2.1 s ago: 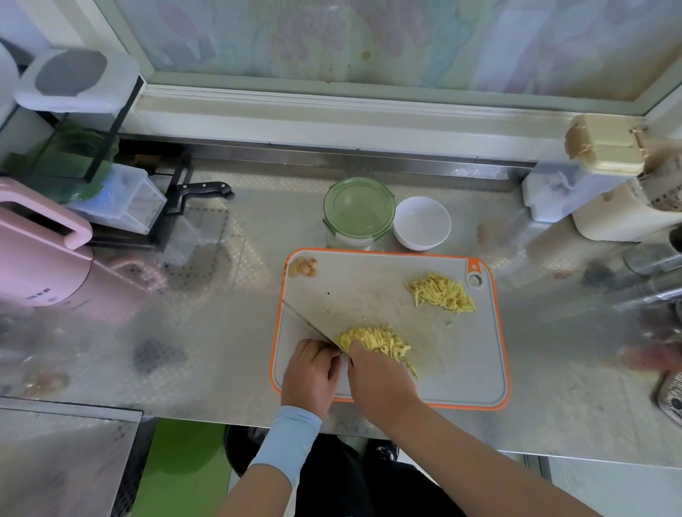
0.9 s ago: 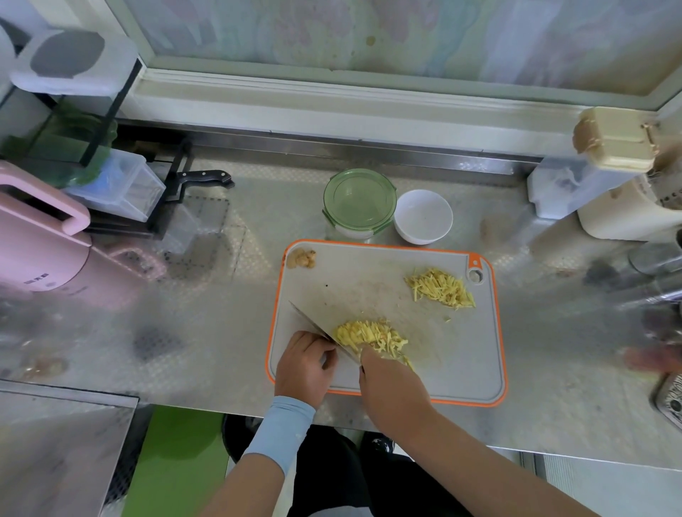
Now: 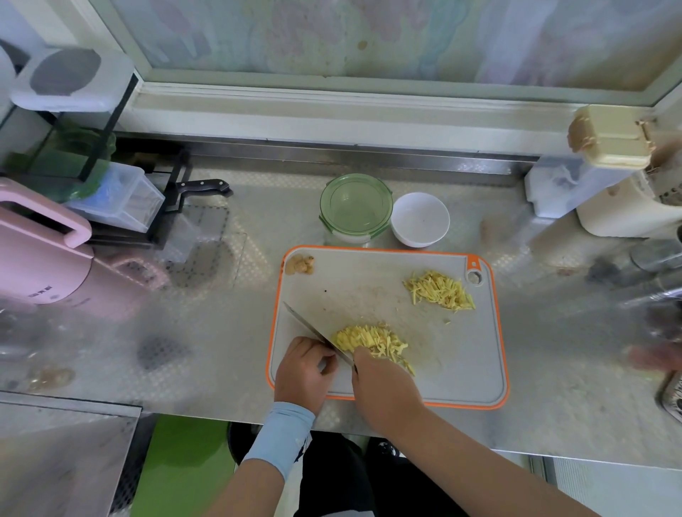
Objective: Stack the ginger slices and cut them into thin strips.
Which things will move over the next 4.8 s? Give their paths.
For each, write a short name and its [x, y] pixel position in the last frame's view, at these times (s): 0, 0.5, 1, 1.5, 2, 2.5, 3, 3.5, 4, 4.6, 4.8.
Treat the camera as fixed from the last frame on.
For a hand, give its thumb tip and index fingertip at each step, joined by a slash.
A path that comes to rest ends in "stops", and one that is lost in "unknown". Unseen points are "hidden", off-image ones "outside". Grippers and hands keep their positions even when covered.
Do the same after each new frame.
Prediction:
steel cleaver with black handle: [323, 337] [373, 296] [369, 347] [388, 321] [422, 318] [405, 310] [357, 282] [354, 274] [352, 272] [347, 281] [353, 285]
batch of yellow ginger strips: [371, 340] [372, 341] [381, 332] [405, 304] [427, 292] [419, 294] [404, 289] stops
small brown-skinned ginger piece: [302, 264] [302, 264] [302, 264] [302, 264] [302, 264] [302, 264] [302, 264] [302, 274] [298, 302] [308, 307] [319, 314]
left hand: [328, 355]/[329, 360] [338, 336]/[341, 334] [301, 326]/[315, 315] [319, 321]/[334, 308] [338, 336]/[363, 306] [316, 316]/[336, 295] [280, 270]/[303, 250] [302, 296]/[306, 283] [290, 265]/[296, 263] [310, 305]/[312, 309] [305, 315]/[322, 305]
right hand: [366, 369]/[364, 368] [398, 326]/[407, 338] [405, 360]/[413, 368] [427, 342]/[429, 346] [463, 335]/[472, 341] [438, 332]/[443, 342] [383, 307]/[386, 317] [377, 301]/[377, 309] [376, 298]/[376, 306] [374, 307]/[375, 314] [382, 313]/[382, 320]

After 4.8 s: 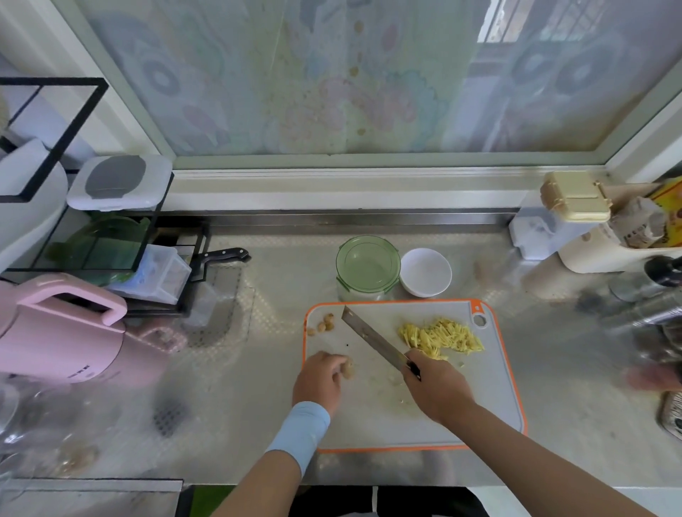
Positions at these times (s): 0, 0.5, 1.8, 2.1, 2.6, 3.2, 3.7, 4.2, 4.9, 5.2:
steel cleaver with black handle: [377, 340] [375, 361] [364, 382] [352, 370] [350, 367] [352, 372] [361, 382] [351, 371] stops
small brown-skinned ginger piece: [346, 369] [358, 381] [357, 384] hidden hidden hidden hidden hidden [357, 383] hidden
left hand: [333, 371]/[347, 359] [357, 395]/[357, 385] [350, 398]/[364, 383] [355, 386]/[364, 381] [351, 392]/[363, 381] [353, 386]/[363, 381] [350, 393]/[362, 384] [347, 397]/[361, 385] [345, 396]/[360, 385] [350, 389]/[361, 382]
right hand: [407, 365]/[408, 371] [407, 380]/[410, 388] [399, 416]/[385, 389] [393, 411]/[378, 391] [385, 402]/[374, 390] [385, 405]/[377, 395] [396, 412]/[390, 404] [383, 401]/[382, 401] stops

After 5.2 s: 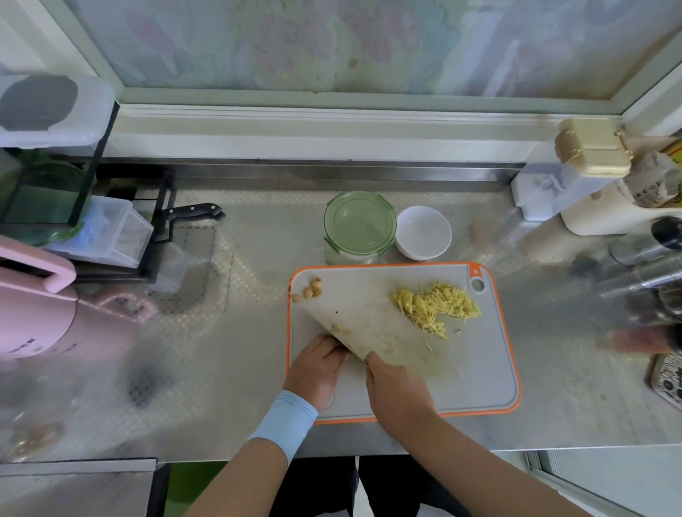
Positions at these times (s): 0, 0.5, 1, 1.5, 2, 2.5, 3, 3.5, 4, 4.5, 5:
steel cleaver with black handle: [340, 340] [347, 346] [341, 342] [328, 330] [331, 332] [345, 346] [341, 344] [327, 329] [329, 331] [339, 342] [337, 341]
right hand: [374, 369]/[375, 374] [382, 376]/[383, 382] [378, 372]/[381, 378] [361, 359]/[361, 364] [365, 364]/[367, 369] [384, 382]/[381, 383] [373, 373]/[373, 376] [358, 360]/[360, 362] [359, 361]/[362, 364] [373, 373]/[376, 381] [372, 373]/[376, 381]

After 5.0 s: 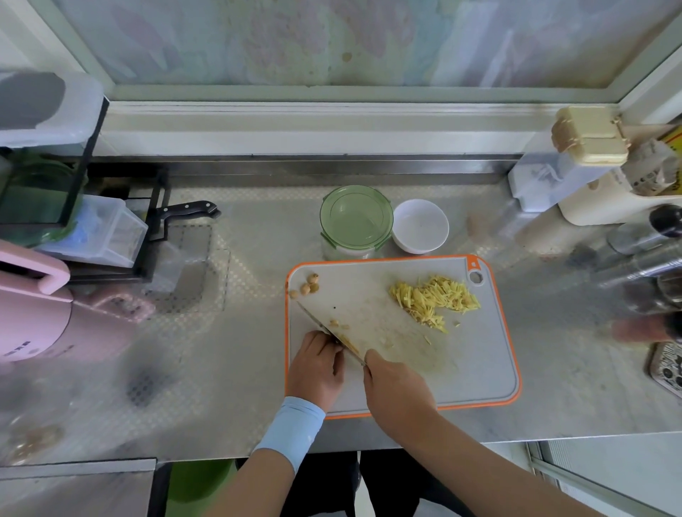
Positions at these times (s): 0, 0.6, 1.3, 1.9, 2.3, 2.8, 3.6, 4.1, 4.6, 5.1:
steel cleaver with black handle: [336, 337] [327, 329] [348, 306] [389, 317] [373, 329] [394, 339] [423, 303] [430, 299] [431, 299] [423, 336]
small brown-skinned ginger piece: [345, 344] [343, 341] [391, 297] [391, 297] [391, 297] [391, 297] hidden hidden hidden hidden
left hand: [337, 350]/[341, 353] [334, 353]/[340, 355] [338, 350]/[342, 353] [309, 329]/[318, 323] [333, 322]/[340, 318] [336, 326]/[345, 329] [351, 330]/[364, 305] [358, 314]/[370, 291] [366, 302]/[377, 273] [379, 326]/[399, 320]
right hand: [372, 368]/[376, 376] [362, 361]/[367, 367] [374, 338]/[379, 349] [416, 346]/[421, 358] [405, 356]/[415, 367] [438, 357]/[449, 364] [470, 320]/[472, 332] [466, 320]/[472, 334] [468, 324]/[476, 337] [475, 358]/[464, 350]

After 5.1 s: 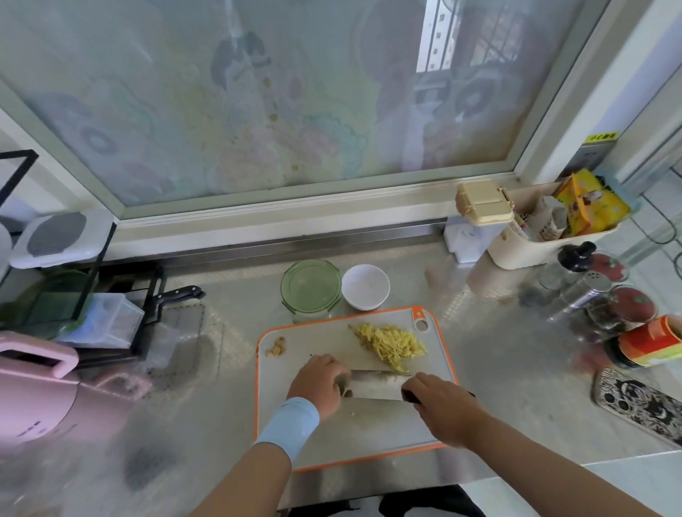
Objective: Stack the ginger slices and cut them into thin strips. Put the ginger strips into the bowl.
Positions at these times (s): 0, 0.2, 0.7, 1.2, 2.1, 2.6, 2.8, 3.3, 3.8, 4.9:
round green clip lid: [311, 286] [311, 286] [311, 286] [292, 285] [289, 287] [296, 294] [296, 294] [304, 293] [290, 276] [227, 317]
left hand: [330, 378]/[349, 371] [333, 389]/[348, 390] [306, 325]/[315, 311] [272, 295]/[263, 286] [271, 298]/[256, 270] [277, 280]/[278, 274] [278, 278]/[279, 266] [283, 276]/[273, 271] [263, 256]/[258, 248] [215, 338]/[227, 318]
right hand: [415, 399]/[407, 393] [424, 406]/[402, 397] [354, 340]/[343, 328] [310, 304]/[300, 291] [310, 295]/[323, 275] [297, 263]/[293, 268] [296, 264]/[296, 267] [304, 263]/[313, 264] [290, 242]/[288, 241] [274, 302]/[271, 295]

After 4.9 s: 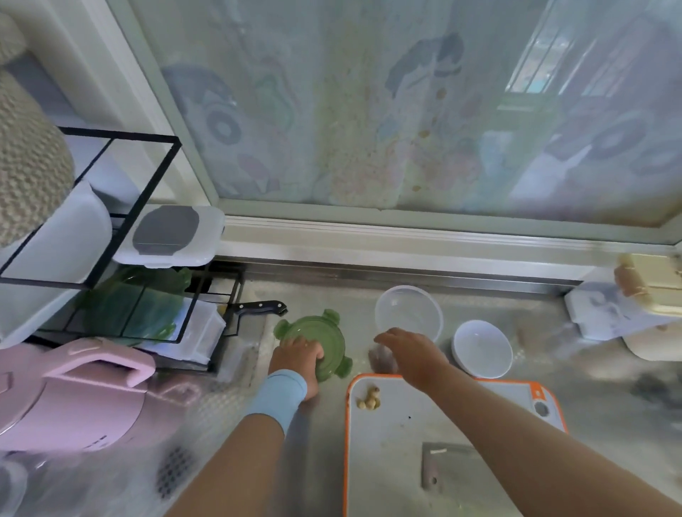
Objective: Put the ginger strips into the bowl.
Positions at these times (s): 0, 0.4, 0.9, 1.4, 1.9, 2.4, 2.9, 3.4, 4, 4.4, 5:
steel cleaver with black handle: [464, 469] [464, 469] [469, 466] [481, 450] [522, 409] [524, 389] [556, 371] [562, 397] [593, 443] [561, 444] [587, 432]
pile of yellow ginger strips: [500, 426] [500, 426] [500, 426] [500, 426] [500, 426] [500, 426] [518, 430] [511, 430] [503, 423] [501, 424] [480, 415]
left hand: [308, 374]/[321, 351] [383, 343]/[390, 312] [452, 437]/[460, 418] [413, 403]/[414, 404] [519, 375]/[512, 380] [551, 403]/[537, 400] [545, 437]/[540, 444] [524, 434]/[524, 419] [494, 409]/[486, 383] [505, 446]/[486, 402] [547, 466]/[556, 454]
right hand: [386, 350]/[378, 338] [427, 366]/[402, 345] [534, 494]/[527, 478] [569, 504]/[568, 499] [592, 470]/[599, 490] [588, 452]/[594, 468] [602, 432]/[601, 446] [622, 455]/[626, 480] [639, 506]/outside outside/[599, 508] [633, 510]/[629, 496]

